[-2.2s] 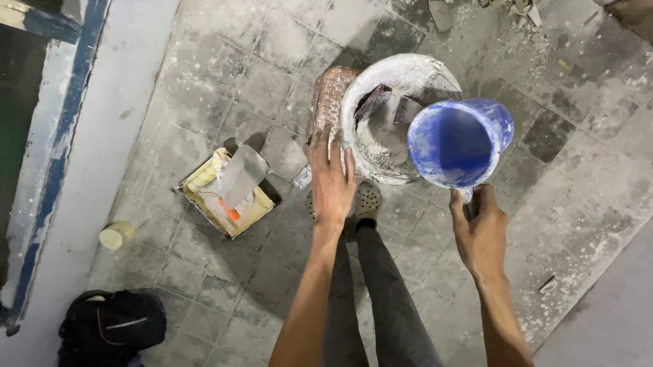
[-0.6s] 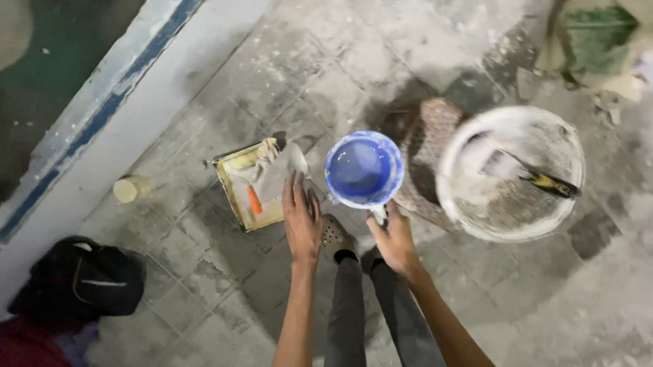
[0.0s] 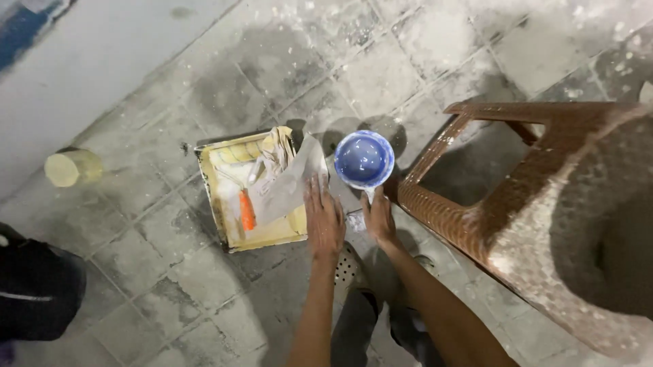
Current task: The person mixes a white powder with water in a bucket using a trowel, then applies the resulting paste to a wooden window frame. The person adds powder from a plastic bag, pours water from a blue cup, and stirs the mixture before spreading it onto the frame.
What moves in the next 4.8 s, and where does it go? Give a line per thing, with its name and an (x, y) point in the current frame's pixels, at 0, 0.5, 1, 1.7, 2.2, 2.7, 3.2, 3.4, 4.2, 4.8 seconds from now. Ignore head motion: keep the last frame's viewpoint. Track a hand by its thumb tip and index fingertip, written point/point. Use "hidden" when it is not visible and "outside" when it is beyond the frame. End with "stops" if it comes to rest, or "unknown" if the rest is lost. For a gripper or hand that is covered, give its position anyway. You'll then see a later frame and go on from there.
left hand: (335, 199)/(322, 176) (347, 216)/(328, 193) outside (630, 227)/(607, 215) (643, 230)/(629, 215) (635, 231)/(610, 216) (648, 227)/(630, 205) (620, 220)/(608, 193) (648, 245)/(619, 265) outside
right hand: (365, 194)/(371, 186) (367, 224)/(372, 209) outside outside outside outside outside outside outside outside

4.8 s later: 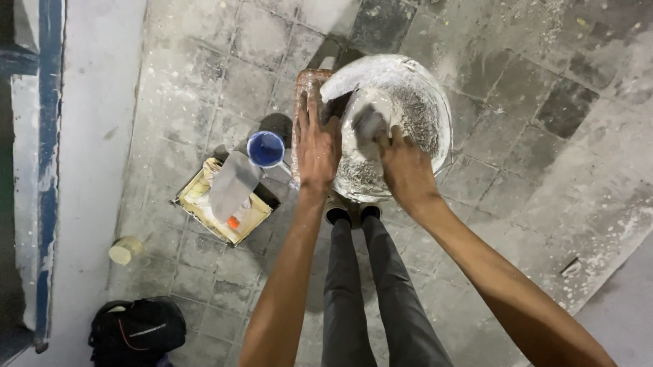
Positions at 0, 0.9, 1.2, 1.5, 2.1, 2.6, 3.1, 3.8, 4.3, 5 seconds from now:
white mixing bucket: (388, 127) (388, 128) (385, 127) (382, 128) (381, 139) (383, 140) (381, 130) (380, 132) (381, 145) (382, 143)
trowel with black and yellow handle: (374, 131) (383, 152) (372, 158) (365, 135) (366, 145) (358, 137) (379, 147) (373, 148) (371, 163) (367, 168)
left hand: (328, 124)/(308, 91) (312, 130)/(308, 100) (318, 118)/(311, 100) (326, 117)/(310, 104) (322, 138)/(328, 131) (327, 137)/(329, 131) (332, 127)/(327, 101) (323, 127)/(305, 126) (323, 139)/(315, 145) (323, 138)/(314, 142)
right hand: (405, 165)/(384, 129) (401, 170)/(408, 164) (383, 174)/(389, 170) (380, 157)/(377, 143) (380, 163)/(381, 146) (372, 156)/(372, 141) (393, 169)/(393, 148) (399, 170)/(389, 148) (391, 175)/(382, 158) (386, 182)/(384, 164)

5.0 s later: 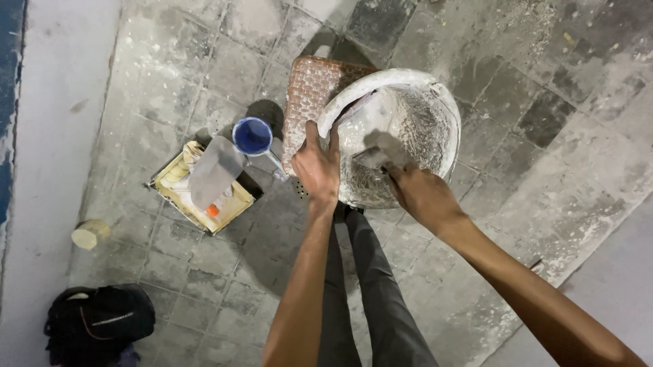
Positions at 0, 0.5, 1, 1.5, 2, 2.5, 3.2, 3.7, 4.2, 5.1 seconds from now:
white mixing bucket: (392, 138) (393, 138) (390, 122) (388, 121) (389, 124) stops
trowel with black and yellow handle: (377, 163) (386, 162) (391, 127) (377, 150) (380, 150) (386, 119) (375, 154) (384, 136) (373, 135) (373, 144)
left hand: (331, 128)/(321, 132) (333, 129)/(323, 130) (331, 118)/(314, 121) (327, 115)/(313, 113) (332, 110)/(316, 105) (334, 111)/(316, 109) (330, 111)/(312, 102) (332, 116)/(309, 101) (333, 113)/(313, 106) (331, 121)/(315, 122)
right hand: (394, 179)/(393, 160) (403, 187)/(394, 166) (411, 153)/(411, 137) (408, 165)/(396, 145) (411, 167)/(403, 153) (412, 153)/(403, 124) (405, 170)/(399, 150) (399, 159)/(405, 152) (393, 162)/(388, 143) (408, 169)/(388, 141)

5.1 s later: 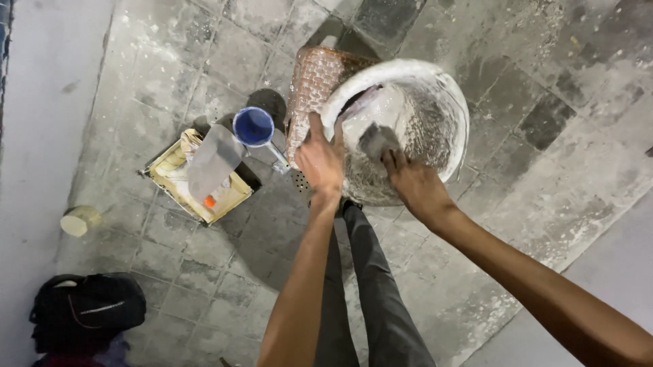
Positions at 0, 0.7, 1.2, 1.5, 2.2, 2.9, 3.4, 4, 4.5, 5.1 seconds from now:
white mixing bucket: (397, 131) (397, 135) (398, 127) (400, 134) (400, 128) (401, 107) stops
trowel with black and yellow handle: (381, 146) (396, 125) (383, 148) (385, 139) (393, 134) (393, 131) (427, 122) stops
translucent plastic powder bag: (214, 160) (214, 160) (214, 160) (214, 160) (214, 160) (214, 160) (214, 160) (236, 166) (241, 179) (284, 210)
left hand: (337, 121)/(321, 121) (342, 120)/(323, 120) (339, 111)/(320, 105) (342, 119)/(323, 113) (346, 110)/(323, 98) (334, 133)/(304, 104) (253, 201)/(227, 187) (196, 226)/(178, 221) (201, 233)/(192, 229) (204, 288)/(195, 274)
right hand: (414, 171)/(394, 143) (434, 159)/(408, 130) (405, 168)/(400, 149) (407, 165)/(400, 142) (417, 156)/(416, 138) (420, 168)/(412, 142) (336, 193)/(324, 152) (210, 188)/(226, 173) (216, 188)/(224, 190) (277, 307)/(286, 295)

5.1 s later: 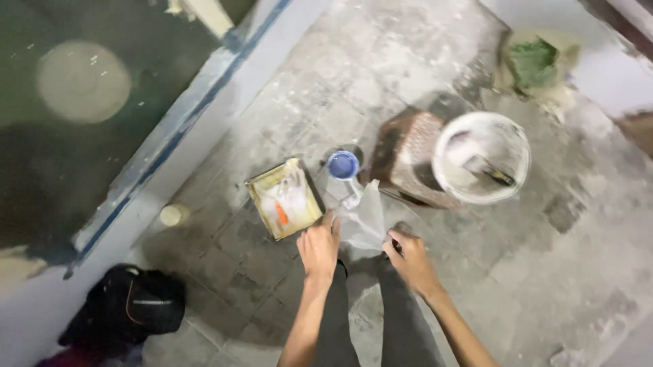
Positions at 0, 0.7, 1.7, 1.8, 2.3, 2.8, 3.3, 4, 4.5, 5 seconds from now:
translucent plastic powder bag: (362, 219) (443, 234) (488, 242) (488, 236) (460, 224) (432, 223) (406, 218) (438, 246) (455, 236) (457, 243)
left hand: (337, 220)/(331, 212) (523, 262)/(529, 250) (430, 233)/(438, 234) (430, 233)/(432, 233) (425, 229)/(423, 228) (413, 242)/(410, 233) (434, 238)/(438, 227) (473, 285)/(474, 275) (461, 282)/(455, 274) (449, 250)/(440, 234)
right hand: (385, 243)/(388, 241) (498, 287)/(527, 230) (542, 251)/(538, 245) (537, 247)/(536, 238) (514, 215)/(517, 211) (487, 206)/(477, 223) (469, 210)/(463, 212) (490, 221)/(463, 217) (509, 220)/(474, 221) (514, 216)/(495, 215)

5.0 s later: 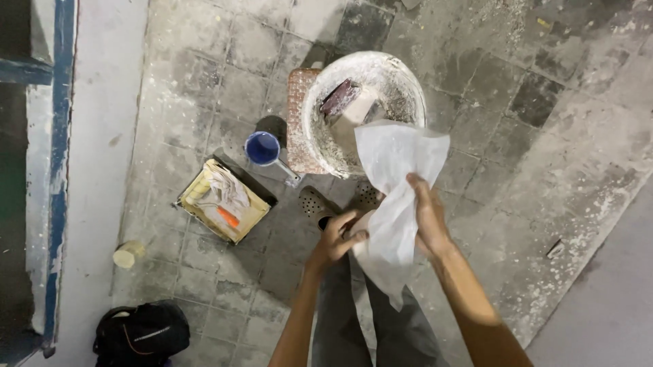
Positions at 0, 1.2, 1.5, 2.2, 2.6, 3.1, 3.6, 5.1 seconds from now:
translucent plastic powder bag: (396, 199) (378, 205) (368, 198) (363, 200) (364, 198) (367, 185) (385, 189) (264, 233)
left hand: (365, 233)/(357, 212) (364, 250)/(355, 242) (354, 243)/(351, 245) (348, 243)/(346, 238) (349, 244)/(346, 236) (354, 239)/(340, 222) (351, 210)/(351, 200) (244, 261)/(244, 259)
right hand: (413, 181)/(398, 179) (382, 179)/(388, 170) (372, 171)/(379, 161) (369, 171)/(378, 157) (368, 169)/(376, 157) (370, 185)/(376, 169) (388, 193)/(391, 181) (286, 237)/(287, 233)

